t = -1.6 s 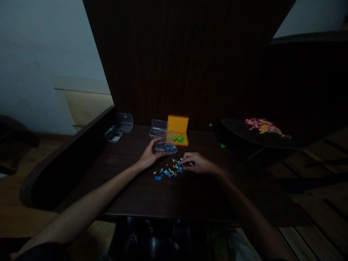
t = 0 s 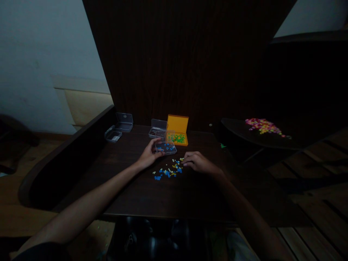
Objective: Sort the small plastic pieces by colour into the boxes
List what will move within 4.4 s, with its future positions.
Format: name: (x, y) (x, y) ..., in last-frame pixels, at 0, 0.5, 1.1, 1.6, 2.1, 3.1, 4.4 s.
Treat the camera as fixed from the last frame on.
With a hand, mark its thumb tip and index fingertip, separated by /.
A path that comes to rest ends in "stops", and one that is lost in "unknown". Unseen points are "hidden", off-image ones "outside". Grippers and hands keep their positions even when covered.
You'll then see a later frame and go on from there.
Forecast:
right hand: (183, 164)/(180, 166) (184, 161)/(182, 163) (184, 159)/(182, 162) (184, 159)/(181, 158) (183, 159)/(180, 160) (183, 159)/(180, 162) (186, 157)/(183, 157)

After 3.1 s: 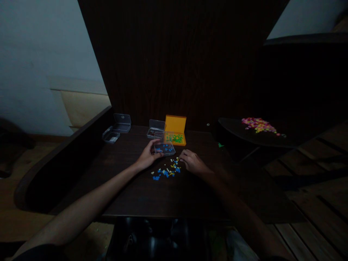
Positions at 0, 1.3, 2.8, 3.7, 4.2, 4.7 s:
right hand: (181, 159)/(179, 162) (185, 157)/(181, 157) (185, 155)/(182, 157) (172, 147)/(167, 148) (177, 163)/(176, 163) (178, 162)/(176, 161)

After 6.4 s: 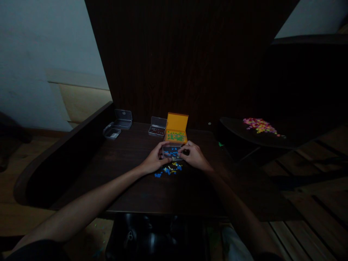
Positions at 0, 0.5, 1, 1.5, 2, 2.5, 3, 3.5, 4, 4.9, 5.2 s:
right hand: (180, 154)/(178, 153) (179, 153)/(178, 153) (178, 154)/(177, 154) (177, 153)/(178, 153) (181, 152)/(182, 153) (182, 172)/(180, 167) (182, 169)/(180, 169) (180, 154)/(180, 154) (181, 154)/(179, 153) (178, 175)/(177, 172) (177, 156)/(177, 155)

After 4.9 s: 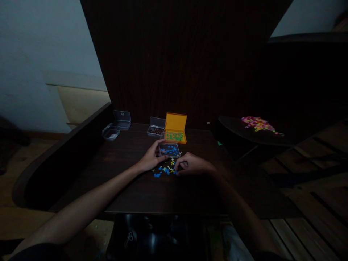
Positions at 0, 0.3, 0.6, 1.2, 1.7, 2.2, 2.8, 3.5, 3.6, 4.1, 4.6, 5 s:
right hand: (177, 174)/(177, 172) (176, 155)/(176, 155) (176, 154)/(175, 153) (179, 157)/(175, 154) (179, 163)/(177, 163) (176, 164)/(175, 165) (176, 165)/(174, 166) (180, 156)/(179, 156) (180, 156)/(179, 156) (179, 166)/(178, 166) (177, 170)/(173, 170) (177, 170)/(173, 171)

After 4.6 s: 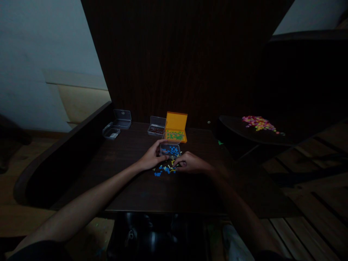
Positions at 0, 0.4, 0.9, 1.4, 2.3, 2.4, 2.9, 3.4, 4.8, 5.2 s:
left hand: (169, 158)/(168, 142) (169, 158)/(168, 142) (170, 159)/(168, 142) (173, 163)/(173, 146) (170, 159)/(169, 142) (170, 158)/(169, 142) (170, 158)/(169, 142) (172, 161)/(171, 145) (168, 156)/(167, 141) (167, 153)/(164, 141)
right hand: (178, 169)/(173, 169) (177, 169)/(173, 170) (178, 157)/(176, 157) (176, 156)/(173, 155) (173, 176)/(175, 172) (173, 176)/(176, 173) (175, 166)/(176, 168) (177, 158)/(178, 160) (177, 159)/(183, 165) (178, 167)/(175, 166)

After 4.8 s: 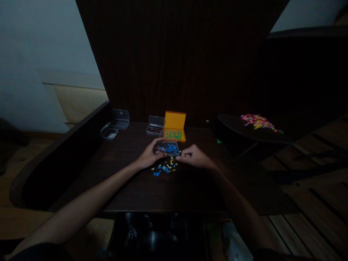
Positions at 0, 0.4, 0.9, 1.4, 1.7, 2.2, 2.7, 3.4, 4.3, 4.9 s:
clear plastic box with blue pieces: (168, 147) (166, 146) (167, 146) (167, 146) (169, 147) (172, 152) (174, 154) (174, 154) (173, 150) (170, 148)
left hand: (167, 155)/(166, 140) (165, 152)/(163, 141) (166, 152)/(163, 139) (166, 154)/(164, 139) (167, 155)/(166, 141) (171, 160)/(170, 144) (173, 164)/(172, 146) (173, 164)/(173, 147) (172, 160)/(171, 144) (169, 156)/(167, 141)
right hand: (176, 158)/(182, 164) (177, 166)/(174, 165) (177, 167)/(175, 167) (176, 168)/(177, 168) (179, 155)/(179, 154) (176, 152)/(173, 151) (175, 153)/(172, 153) (175, 153)/(172, 153) (175, 163)/(167, 156) (174, 166)/(172, 166)

